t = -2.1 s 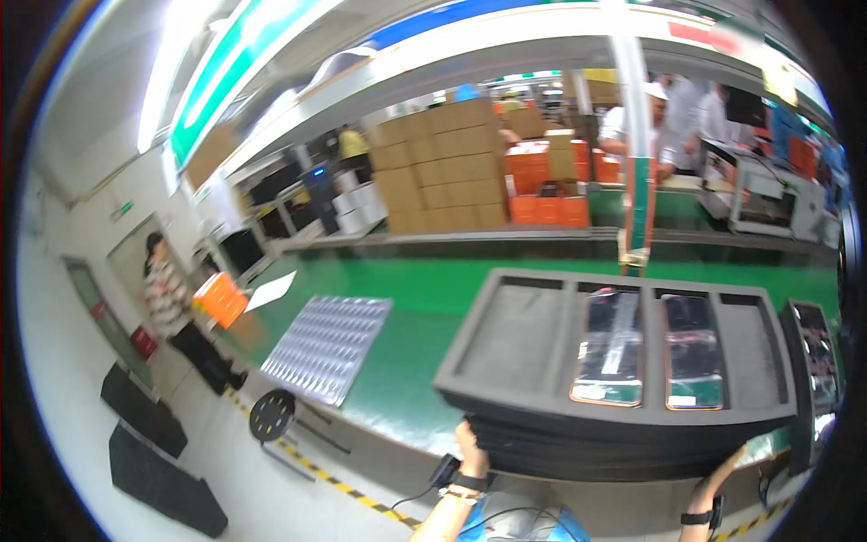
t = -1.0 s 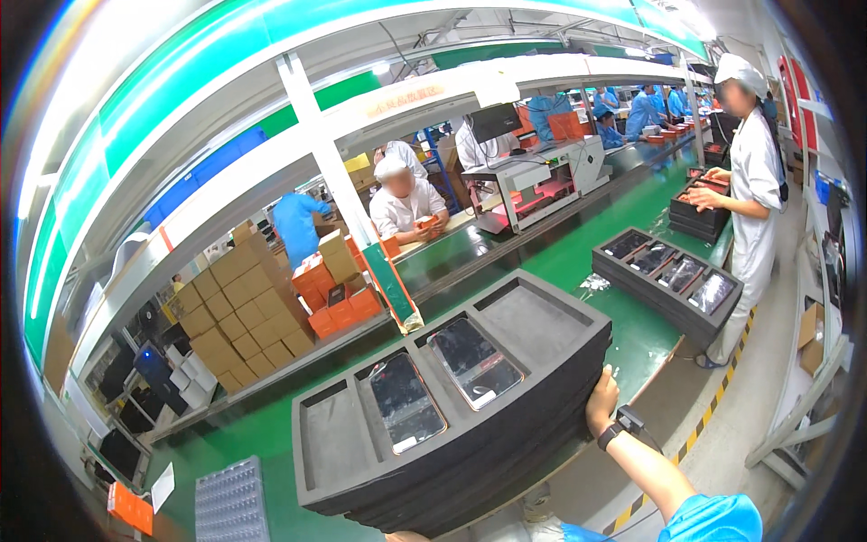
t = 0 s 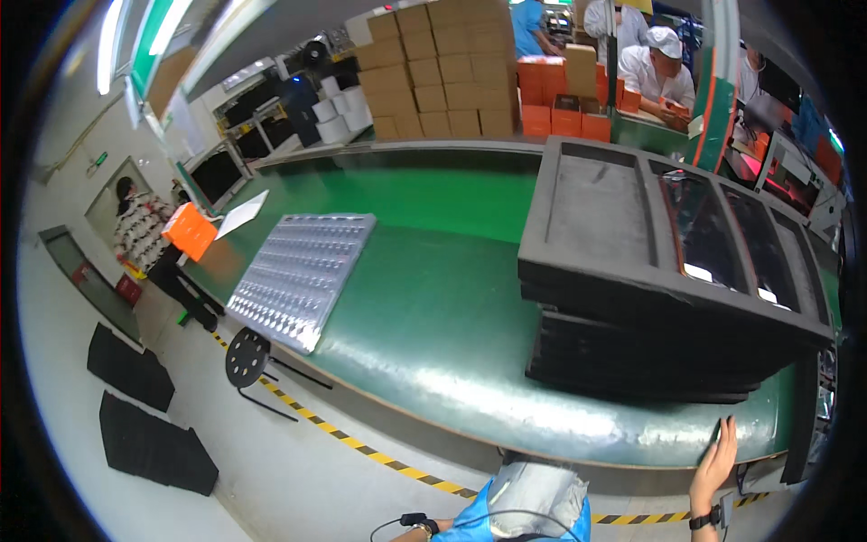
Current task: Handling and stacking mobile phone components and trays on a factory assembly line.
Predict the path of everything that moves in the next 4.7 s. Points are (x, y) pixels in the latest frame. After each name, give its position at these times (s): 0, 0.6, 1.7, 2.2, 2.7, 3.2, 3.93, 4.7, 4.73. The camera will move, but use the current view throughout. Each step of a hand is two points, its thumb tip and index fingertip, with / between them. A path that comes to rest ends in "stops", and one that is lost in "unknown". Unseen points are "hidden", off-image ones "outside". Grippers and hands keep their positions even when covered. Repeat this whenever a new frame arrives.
black foam tray with two phones: (691, 230) (691, 230) (691, 230) (691, 230) (691, 230) (691, 230) (691, 230) (506, 297) (500, 288)
orange-edged smartphone: (699, 228) (699, 228) (699, 228) (699, 228) (699, 228) (699, 228) (699, 228) (485, 283) (464, 277)
orange-edged smartphone: (761, 247) (761, 247) (761, 247) (761, 247) (761, 247) (761, 247) (761, 247) (593, 296) (571, 291)
left hand: (477, 507)/(474, 500) (482, 423)/(479, 416) (370, 400)/(371, 399) (434, 336)/(434, 339) (420, 384)/(421, 385) (248, 349)/(246, 346) (310, 347)/(317, 328) (296, 289)/(354, 289) (296, 281)/(356, 288)
right hand: (718, 441)/(729, 419) (715, 453)/(720, 436) (724, 443)/(735, 431) (683, 465)/(694, 451) (676, 457)/(691, 448) (529, 501)/(537, 495) (715, 395)/(765, 354) (401, 391)/(407, 359) (386, 383)/(384, 347)

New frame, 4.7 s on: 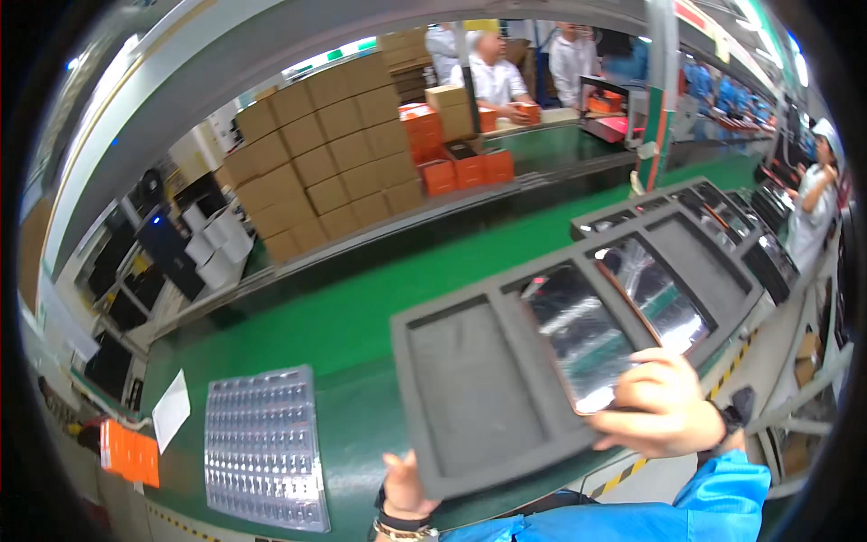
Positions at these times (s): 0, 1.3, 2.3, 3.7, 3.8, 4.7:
black foam tray with two phones: (603, 325) (485, 448) stops
clear plastic tray of small components: (264, 447) (266, 445) (272, 446) (282, 449) stops
transparent plastic tray lid: (264, 447) (260, 445) (261, 443) (244, 450) (247, 450) (356, 409)
orange-edged smartphone: (580, 335) (440, 462) (442, 450) stops
orange-edged smartphone: (653, 294) (503, 439) (492, 428) stops
left hand: (388, 454)/(441, 417) (338, 490)/(315, 482) (325, 504)/(318, 507) (300, 511)/(294, 507) (303, 513)/(298, 509) (373, 517)/(369, 528)
right hand: (602, 445)/(597, 421) (524, 441)/(518, 435) (509, 473)/(491, 459) (497, 467)/(478, 455) (496, 468)/(478, 455) (503, 384)/(497, 346)

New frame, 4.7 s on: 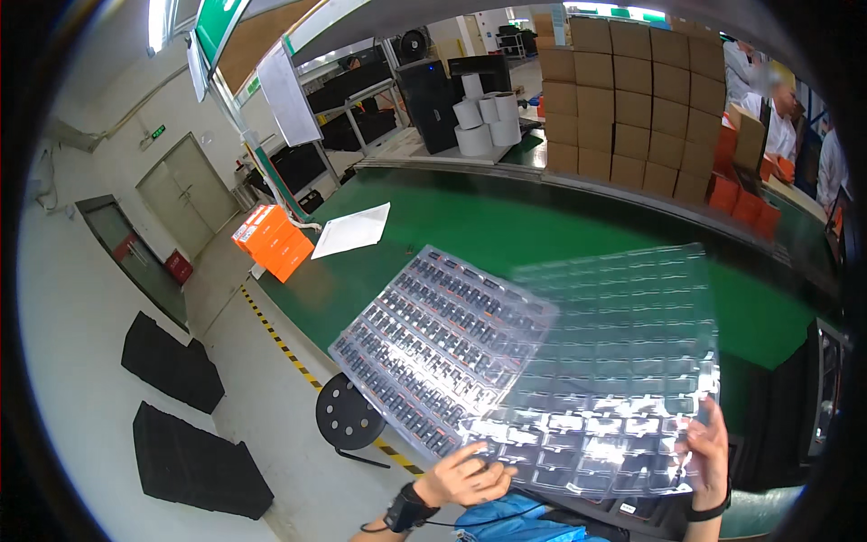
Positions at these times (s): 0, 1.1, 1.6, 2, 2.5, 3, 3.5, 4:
transparent plastic tray lid: (603, 379) (656, 405) (653, 411) (686, 311) (663, 265) (635, 265) (642, 260) (652, 322)
small SIM card holder: (408, 249) hidden (449, 245) (502, 315) (581, 428) stops
left hand: (504, 472)/(497, 481) (400, 258)/(389, 257) (453, 271)/(446, 270) (543, 408)/(538, 408) (564, 437)/(560, 433) stops
right hand: (696, 434)/(705, 397) (707, 491)/(717, 470) (706, 482)/(717, 464) (739, 413)/(754, 383) (697, 313)/(708, 309) (688, 311)/(700, 304) (703, 295)/(710, 284) (717, 368)/(725, 354)

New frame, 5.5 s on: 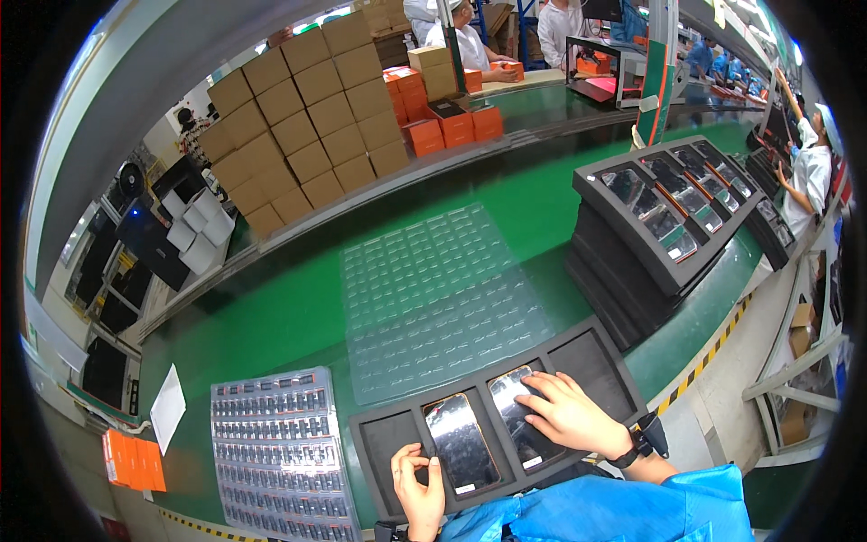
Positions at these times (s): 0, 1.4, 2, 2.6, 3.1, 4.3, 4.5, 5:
orange-edged smartphone: (461, 442) (477, 425) (477, 430) (479, 432) hidden (471, 430) (471, 431) (456, 440)
small SIM card holder: (428, 453) (435, 446) (458, 405) (465, 405) hidden hidden hidden hidden
left hand: (435, 460)/(427, 465) (431, 452)/(429, 451) (446, 417)/(456, 407) (449, 408)/(462, 397) (446, 409)/(456, 396) (443, 410)/(438, 413) (448, 412)/(442, 414) (454, 408)/(439, 397)
right hand: (531, 418)/(522, 397) (488, 483)/(487, 465) stops

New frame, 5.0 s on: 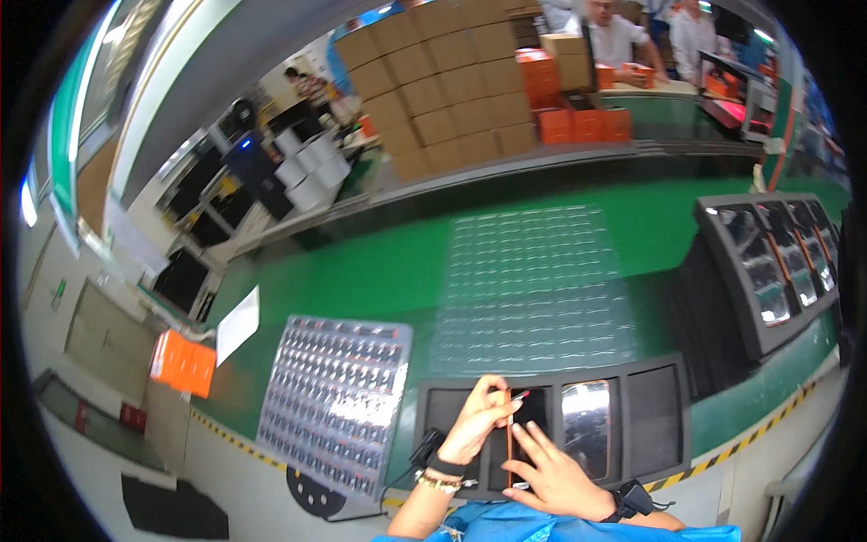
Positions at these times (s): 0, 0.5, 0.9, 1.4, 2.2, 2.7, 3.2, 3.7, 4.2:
orange-edged smartphone: (511, 434) (528, 433) (527, 432) (527, 442) stops
small SIM card holder: hidden hidden hidden (398, 334) (511, 402) (544, 405) (568, 398) (582, 401) (587, 393)
left hand: (521, 403)/(511, 388) (528, 399)/(535, 381) (472, 372)/(466, 357) (394, 337)/(392, 330) (504, 409)/(496, 396) (542, 407)/(542, 394) (574, 402)/(567, 395) (570, 408)/(576, 400) (574, 405)/(583, 393)
right hand: (504, 493)/(506, 466) (519, 493)/(523, 472) (513, 490)/(511, 471) (568, 472)/(567, 455) (575, 483)/(573, 475) (572, 486)/(573, 471) (580, 481)/(589, 466) stops

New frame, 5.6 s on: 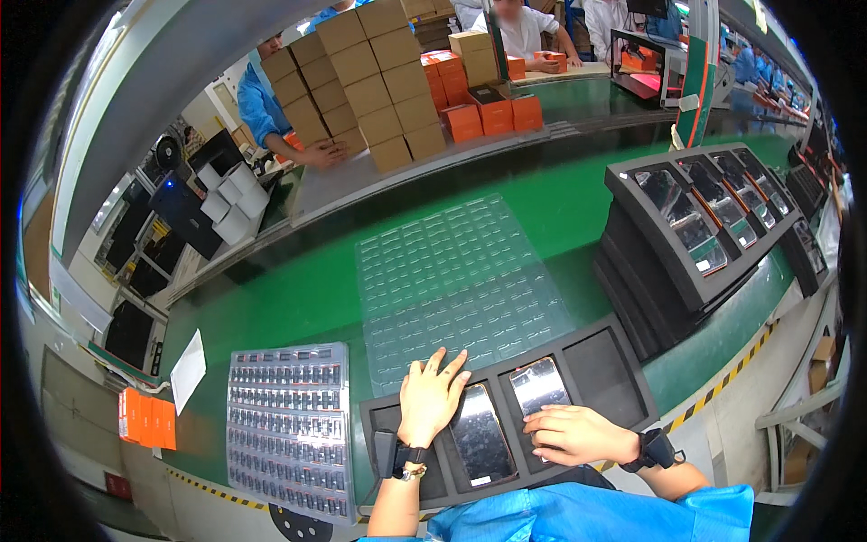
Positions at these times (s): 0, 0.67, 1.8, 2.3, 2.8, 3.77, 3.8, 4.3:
black foam tray with four phones: (710, 207) (710, 207) (613, 352) (589, 354) (510, 437) (511, 413) stops
transparent plastic tray lid: (457, 291) (457, 291) (457, 291) (457, 291) (457, 291) (451, 282) (453, 281) (429, 273)
left hand: (463, 374)/(463, 353) (442, 407)/(438, 384) (395, 462)/(427, 437) (428, 442)/(431, 428) (370, 503)/(362, 465) (392, 343)/(368, 331) (391, 340)/(369, 328) (349, 355)/(319, 329)
right hand: (537, 454)/(540, 442) (697, 320)/(725, 257) (535, 488)/(510, 480) (756, 377)/(780, 349) (709, 438)/(712, 390) (537, 318)/(551, 281) (539, 314)/(552, 277) (567, 296)/(572, 266)

